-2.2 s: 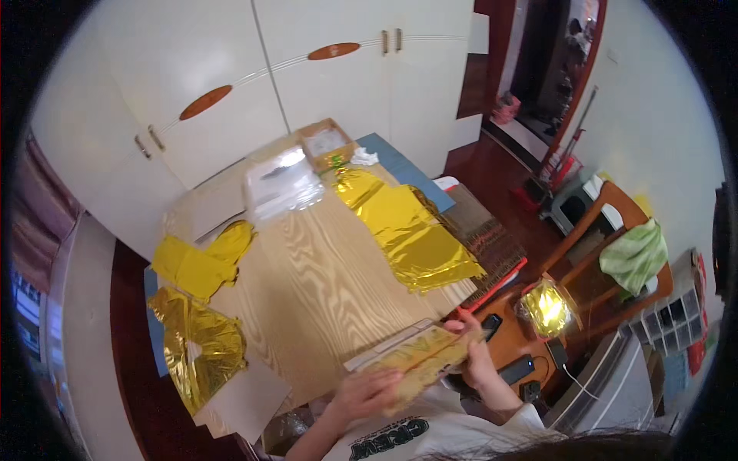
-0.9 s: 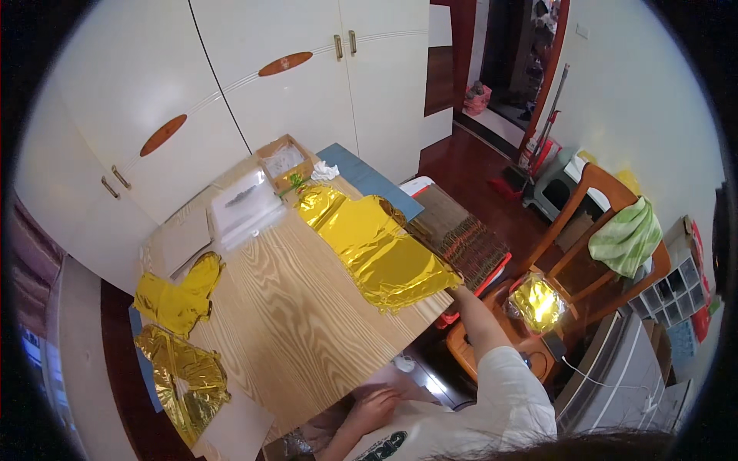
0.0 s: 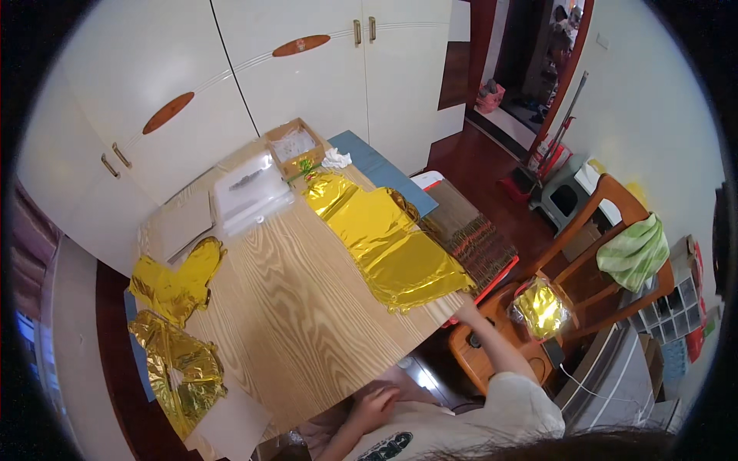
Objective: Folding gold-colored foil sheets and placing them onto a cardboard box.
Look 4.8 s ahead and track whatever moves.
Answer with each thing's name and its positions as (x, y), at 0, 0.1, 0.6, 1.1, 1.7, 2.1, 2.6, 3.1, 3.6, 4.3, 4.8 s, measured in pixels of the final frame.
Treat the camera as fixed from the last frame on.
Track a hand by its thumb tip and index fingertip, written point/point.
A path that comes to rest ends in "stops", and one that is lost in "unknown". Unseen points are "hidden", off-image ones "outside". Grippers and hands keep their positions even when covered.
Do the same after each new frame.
gold foil balloon sheet with a triangular hole: (179, 372) (179, 372) (179, 372) (179, 372) (179, 372) (177, 379) (157, 372) (117, 371) (98, 376) (79, 425) hidden
left hand: (397, 400)/(398, 389) (405, 396)/(402, 382) (331, 433)/(336, 427) (294, 448)/(298, 447) (278, 455)/(282, 456) (195, 418)/(175, 416) (125, 389)/(132, 396) (81, 391)/(85, 394) (58, 381)/(61, 384) unknown
right hand: (448, 288)/(450, 289) (423, 344)/(431, 353) (344, 423)/(354, 428) outside/(256, 457) (221, 375)/(216, 362) (179, 370)/(179, 362) (217, 381)/(201, 359) (215, 385)/(201, 360) (216, 382)/(202, 357) (217, 383)/(202, 359) (219, 392)/(199, 371)

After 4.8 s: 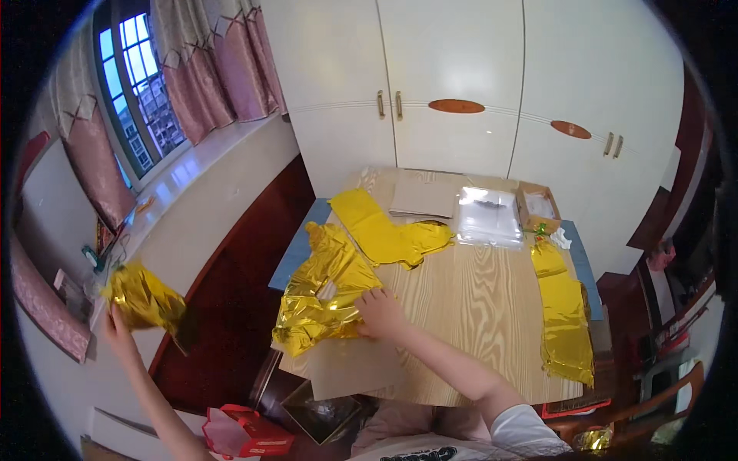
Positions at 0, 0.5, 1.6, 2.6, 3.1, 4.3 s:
gold foil balloon sheet with a triangular hole: (148, 300) (219, 393) (464, 328) (492, 325) (490, 324) (518, 331)
left hand: (112, 306)/(115, 306) (199, 394)/(197, 395) (380, 252)/(383, 241) (462, 328)/(460, 298) (458, 328)/(454, 297) (467, 331)/(468, 301)
right hand: (361, 332)/(359, 305) (324, 271)/(328, 265) unknown

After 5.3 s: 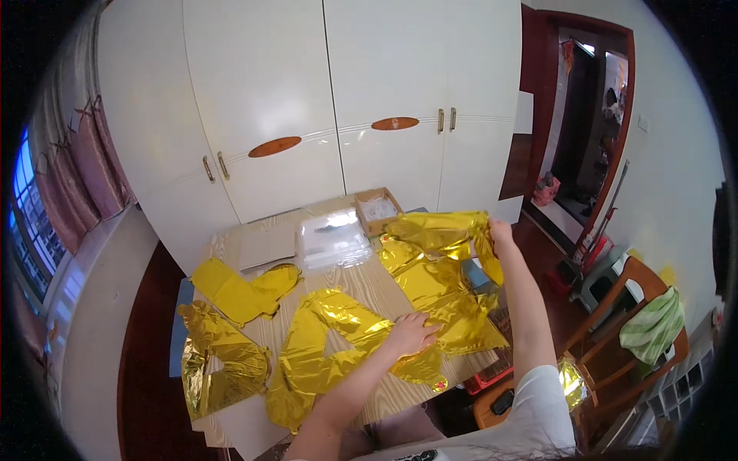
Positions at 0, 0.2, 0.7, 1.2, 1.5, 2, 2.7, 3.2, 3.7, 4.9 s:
long gold foil balloon sheet: (450, 234) (483, 202) (427, 313) (400, 350) (396, 350) (384, 345) (360, 350) (364, 353) (360, 363) (360, 363)
left hand: (435, 338)/(441, 324) (438, 339)/(443, 326) (370, 305)/(384, 311) (386, 342)/(380, 323) (379, 331)/(365, 318) (360, 323)/(354, 314) (304, 321)/(292, 299) (356, 364)/(350, 333) (357, 365)/(352, 336) (362, 371)/(357, 341)
right hand: (489, 220)/(486, 226) (511, 179)/(508, 181) (404, 355)/(401, 350) (378, 400)/(373, 394) (373, 399)/(371, 395) (365, 394)/(365, 390) (377, 399)/(369, 377) (404, 364)/(399, 346) stops

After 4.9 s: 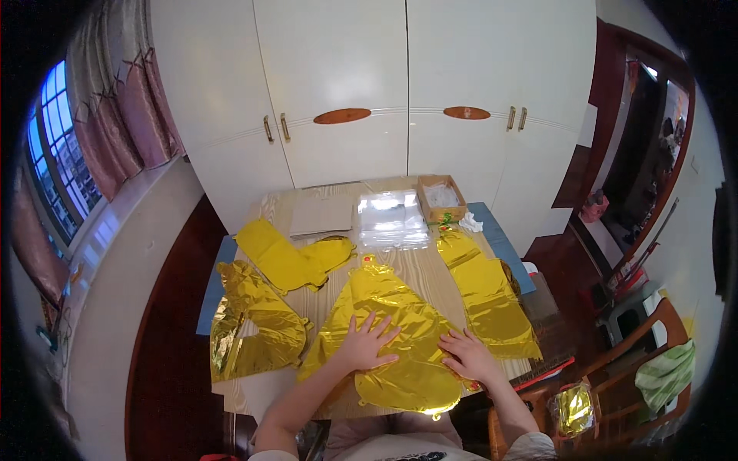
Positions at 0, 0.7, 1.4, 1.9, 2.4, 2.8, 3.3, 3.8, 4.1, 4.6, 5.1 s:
angled gold foil balloon sheet: (291, 260) (291, 260) (287, 256) (283, 254) (286, 255) (286, 256) (284, 256) (284, 256) (291, 255) (268, 221) (258, 219)
left hand: (397, 359)/(397, 328) (302, 287)/(300, 279) (307, 286)/(299, 282) (297, 273)/(294, 273) (295, 273)/(292, 273) (292, 272)/(291, 273) (298, 274)/(292, 273) (299, 276)/(294, 275) (297, 271)/(293, 270) (246, 194)/(245, 195) (255, 182)/(249, 178)
right hand: (444, 361)/(441, 344) (341, 294)/(335, 283) (326, 275)/(328, 271) (311, 280)/(313, 266) (314, 279)/(318, 278) (308, 277)/(314, 274) (314, 270)/(314, 269) (310, 265)/(314, 263) (309, 289)/(311, 275) (311, 291)/(308, 279) (304, 292)/(311, 263)

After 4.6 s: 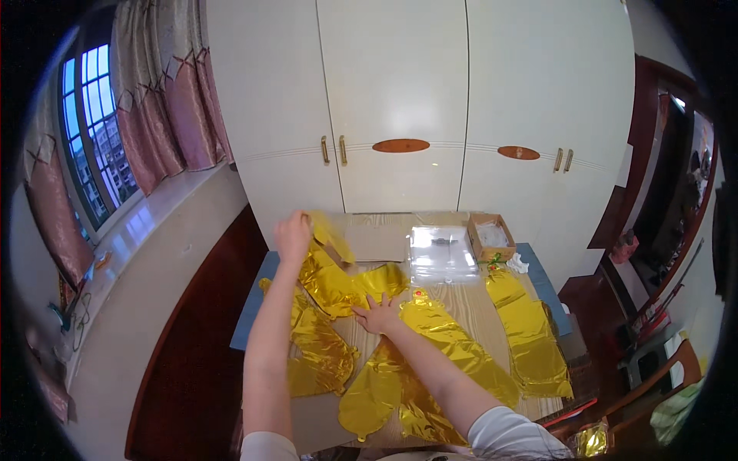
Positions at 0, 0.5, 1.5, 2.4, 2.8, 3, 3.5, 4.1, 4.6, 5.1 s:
angled gold foil balloon sheet: (323, 244) (318, 243) (440, 375) (446, 376) stops
left hand: (305, 215)/(303, 216) (322, 206)/(316, 201) (427, 423)/(431, 420) (421, 407)/(419, 389) (436, 391)/(438, 359) (434, 393)/(436, 361) (432, 400)/(436, 363) (430, 398)/(434, 362) unknown
right hand: (356, 319)/(354, 306) (351, 319)/(360, 290) (514, 403)/(509, 400) (488, 435)/(487, 432) (488, 435)/(486, 432) (488, 437)/(484, 434) (489, 439)/(484, 436) (467, 360)/(476, 342) (469, 349)/(476, 340) (464, 348)/(459, 354)

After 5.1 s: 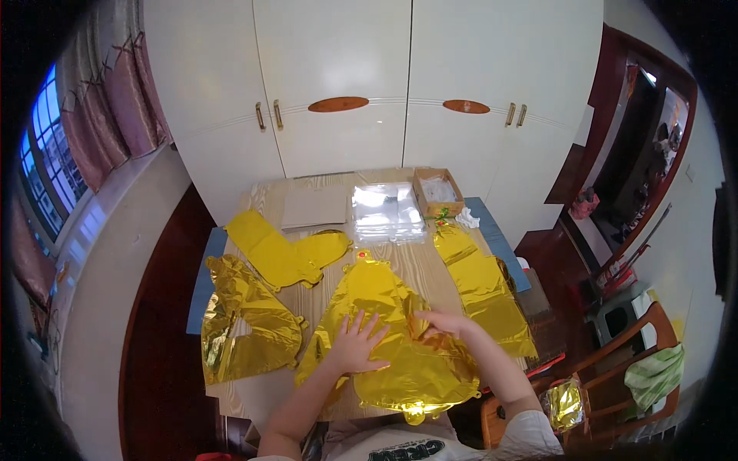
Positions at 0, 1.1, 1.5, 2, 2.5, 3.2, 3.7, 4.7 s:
left hand: (387, 364)/(386, 326) (388, 365)/(386, 325) (387, 364)/(384, 325) (388, 364)/(382, 325) (398, 351)/(396, 326) (369, 367)/(368, 338) (402, 328)/(402, 320) (405, 340)/(405, 311)
right hand: (414, 310)/(411, 315) (397, 353)/(394, 328) (404, 330)/(399, 311) (406, 341)/(398, 298) (406, 343)/(396, 295) (407, 344)/(396, 294) (408, 345)/(396, 295) (465, 402)/(477, 392)

